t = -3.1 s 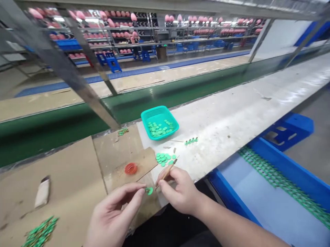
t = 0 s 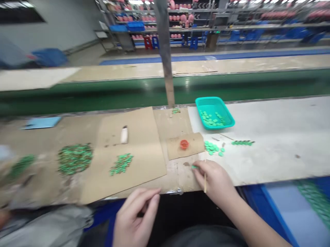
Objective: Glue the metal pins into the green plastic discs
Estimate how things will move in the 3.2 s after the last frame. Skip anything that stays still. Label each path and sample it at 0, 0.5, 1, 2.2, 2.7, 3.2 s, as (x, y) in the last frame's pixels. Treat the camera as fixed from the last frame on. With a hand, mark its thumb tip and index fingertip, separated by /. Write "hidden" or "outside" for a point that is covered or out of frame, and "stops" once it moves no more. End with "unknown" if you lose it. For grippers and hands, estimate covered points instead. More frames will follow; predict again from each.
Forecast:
wooden glue stick: (205, 180) (227, 192) (233, 191) (203, 144) (203, 143) (207, 163)
left hand: (155, 196)/(159, 195) (112, 158)/(105, 158) (92, 129)/(81, 125) unknown
right hand: (195, 168)/(191, 167) (212, 175)/(205, 172) (222, 177)/(213, 177) (189, 144)/(189, 148) (189, 144)/(188, 148) (196, 159)/(193, 159)

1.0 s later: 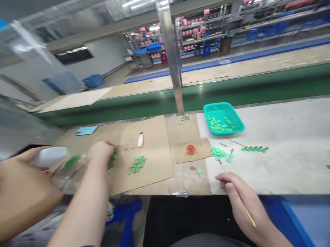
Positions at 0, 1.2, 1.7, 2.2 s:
wooden glue stick: (240, 198) (209, 149) (209, 148) (211, 167)
right hand: (228, 183)/(220, 183) (196, 148)/(196, 152) (197, 149)/(196, 152) (202, 163)/(199, 163)

